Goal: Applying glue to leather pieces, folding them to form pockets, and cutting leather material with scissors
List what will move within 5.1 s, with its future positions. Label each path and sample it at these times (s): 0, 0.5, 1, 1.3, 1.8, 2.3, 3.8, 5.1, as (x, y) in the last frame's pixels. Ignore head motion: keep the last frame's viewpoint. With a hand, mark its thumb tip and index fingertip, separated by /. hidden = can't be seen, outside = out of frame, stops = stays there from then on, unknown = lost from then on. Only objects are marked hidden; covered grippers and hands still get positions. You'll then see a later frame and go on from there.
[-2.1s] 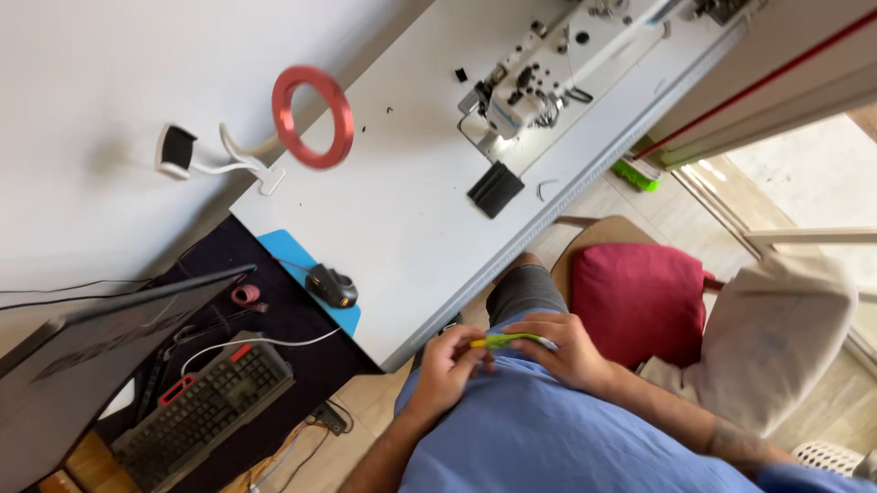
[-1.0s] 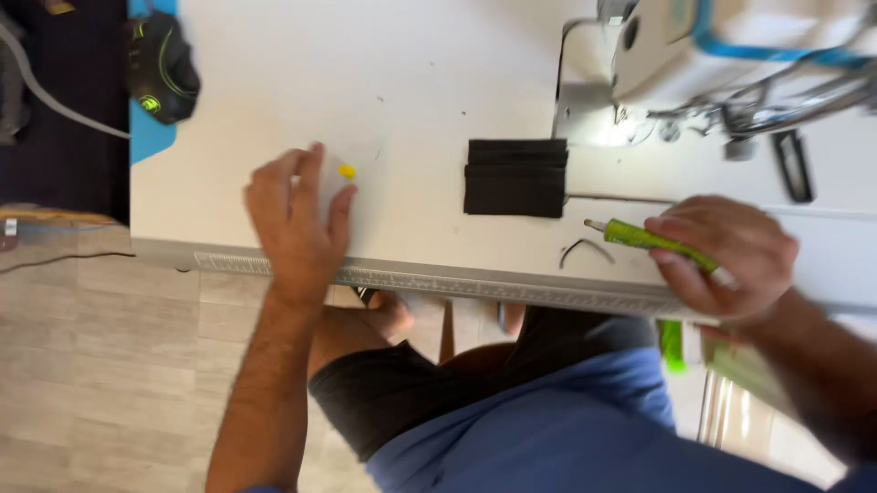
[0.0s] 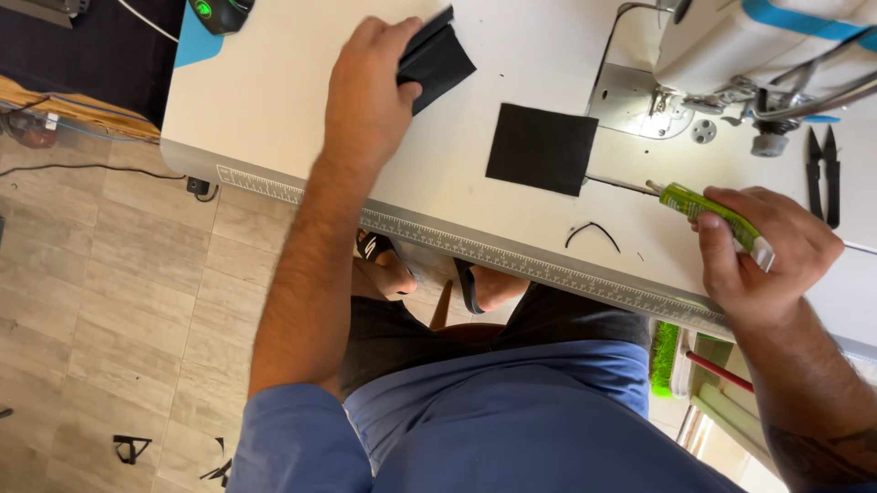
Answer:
green glue tube: (714, 216) (712, 210) (718, 212) (664, 169) (539, 121) (518, 111) (497, 134) (505, 144)
black leather rectangle: (543, 149) (529, 155) (519, 156) (524, 156) (490, 170) stops
stack of black leather pocket pieces: (432, 62) (405, 82) stops
left hand: (413, 87)/(410, 14) (532, 203)/(548, 173) (493, 198)/(501, 195) (512, 186)/(530, 180) (518, 276)/(499, 206) (557, 298)/(525, 188) (560, 298)/(527, 190) (555, 308)/(528, 197)
right hand: (709, 207)/(712, 190) (702, 197)/(699, 183) (703, 202)/(705, 187) (660, 164)/(644, 139) (506, 117)/(510, 117) (488, 110)/(498, 109) (474, 133)/(483, 136) (479, 142)/(487, 139)

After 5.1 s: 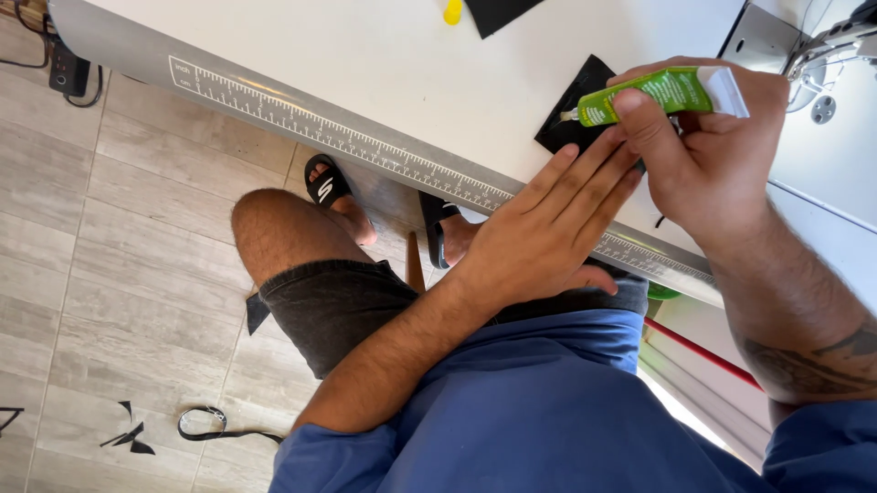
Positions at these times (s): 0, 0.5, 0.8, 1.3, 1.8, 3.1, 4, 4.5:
green glue tube: (655, 95) (602, 122) (614, 141) (601, 134) (642, 170) (705, 203) (715, 176) (708, 182)
left hand: (625, 294)/(638, 166) (572, 256)/(539, 162) (567, 247)/(539, 159) (566, 243)/(540, 160) (569, 241)/(540, 161) (566, 239)/(534, 168) (633, 261)/(601, 249) (629, 262)/(594, 254)
right hand: (621, 85)/(619, 82) (573, 119)/(575, 114) (582, 136)/(585, 131) (569, 131)/(577, 121) (610, 170)/(616, 153) (671, 200)/(678, 186) (681, 172)/(688, 157) (674, 185)/(678, 167)

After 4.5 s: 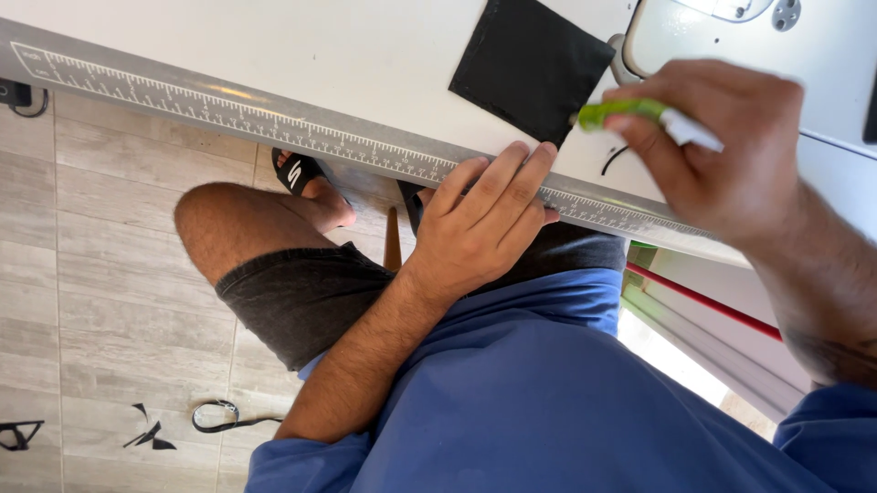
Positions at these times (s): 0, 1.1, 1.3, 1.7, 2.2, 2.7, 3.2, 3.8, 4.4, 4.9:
green glue tube: (644, 112) (722, 29) (739, 18) (743, 59) (837, 68) (775, 68) (816, 35) (836, 85) (797, 149) (775, 164)
black leather rectangle: (532, 67) (532, 67) (532, 67) (532, 67) (532, 67) (532, 67) (532, 67) (518, 49) (514, 40) (507, 25)
left hand: (562, 215)/(531, 211) (565, 216)/(525, 220) (564, 218)/(526, 220) (566, 220)/(525, 220) (578, 234)/(527, 217) (585, 218)/(529, 203) (577, 217)/(522, 211) (577, 225)/(514, 224) (513, 143)/(559, 154) (565, 82)/(604, 97)
right hand: (605, 120)/(612, 99) (677, 20)/(680, 37) outside/(705, 35) (708, 42)/(707, 37) (857, 75)/(804, 33) (779, 63)/(740, 31) (862, 35)/(763, 33) (861, 91)/(813, 55) (800, 139)/(778, 113) (785, 155)/(750, 123)

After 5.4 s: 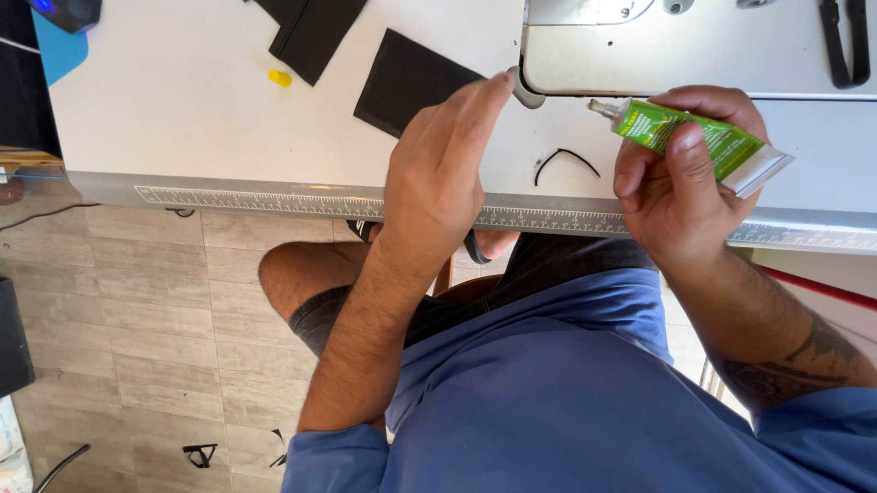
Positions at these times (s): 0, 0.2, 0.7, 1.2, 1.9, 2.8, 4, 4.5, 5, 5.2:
green glue tube: (693, 138) (694, 137) (688, 144) (681, 140) (701, 137) (520, 67) (517, 62) (489, 104) (474, 124) (482, 107)
left hand: (454, 119)/(501, 82) (487, 116)/(526, 74) (487, 137)/(524, 86) (501, 166)/(533, 118) (548, 273)/(460, 205) (420, 220)/(416, 217) (419, 206)/(418, 213) stops
right hand: (689, 131)/(669, 106) (691, 128)/(668, 107) (682, 136)/(662, 111) (676, 135)/(659, 110) (689, 130)/(680, 108) (486, 72)/(497, 74) (486, 60)/(539, 88) (459, 106)/(469, 106) (444, 132)/(466, 133) (455, 107)/(479, 121)

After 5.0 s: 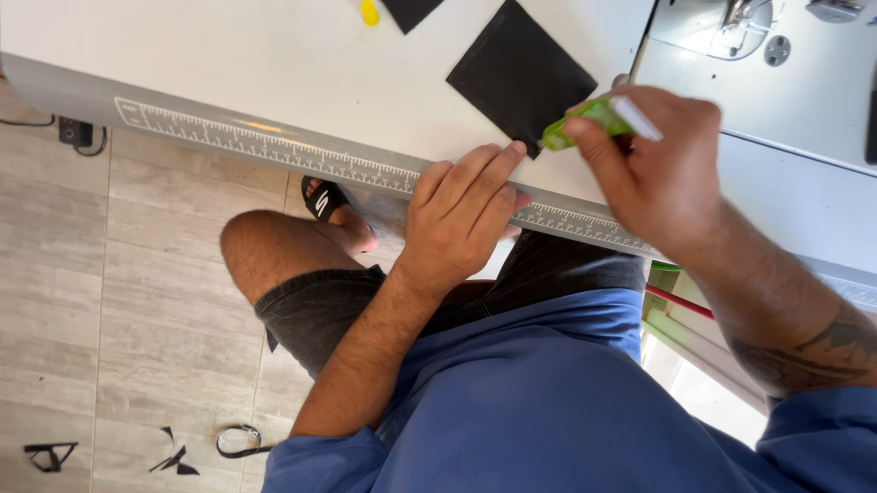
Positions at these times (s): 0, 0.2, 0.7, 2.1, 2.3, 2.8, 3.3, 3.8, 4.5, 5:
green glue tube: (598, 118) (612, 102) (608, 109) (638, 77) (607, 110) (586, 125) (559, 99) (605, 118) (484, 74) (481, 67)
black leather rectangle: (521, 77) (521, 77) (521, 77) (521, 77) (521, 77) (521, 77) (521, 77) (509, 69) (486, 105) (488, 121)
left hand: (531, 194)/(509, 196) (531, 191)/(505, 201) (532, 198)/(506, 199) (533, 203)/(506, 201) (533, 203)/(506, 201) (529, 198)/(507, 200) (522, 191)/(501, 204) (504, 170)/(480, 173) (484, 201)/(467, 189) (486, 164)/(427, 95)
right hand: (565, 118)/(577, 125) (588, 94)/(593, 116) (576, 104)/(596, 112) (610, 65)/(628, 101) (576, 104)/(597, 125) (558, 119)/(562, 121) (528, 96)/(541, 94) (568, 110)/(568, 107) (457, 72)/(465, 72) (452, 62)/(463, 63)

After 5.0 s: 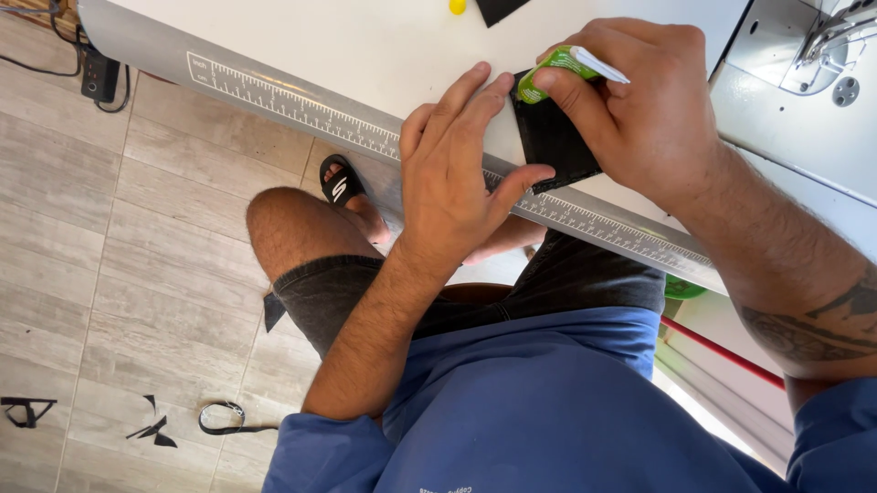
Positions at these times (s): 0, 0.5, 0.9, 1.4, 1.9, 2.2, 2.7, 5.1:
green glue tube: (566, 68) (568, 97) (568, 114) (840, 225) outside outside outside hidden
black leather rectangle: (562, 123) (559, 122) (559, 122) (571, 113) (587, 125) (600, 135) stops
left hand: (553, 166)/(504, 90) (549, 168)/(498, 82) (547, 180)/(498, 86) (531, 158)/(479, 64) (511, 108)/(519, 92) (506, 98)/(507, 82) outside outside
right hand: (539, 60)/(547, 62) (536, 98)/(551, 99) (539, 115)/(549, 114) (819, 222)/(796, 209) (875, 328)/outside outside outside/(831, 301) (768, 249)/(809, 236)

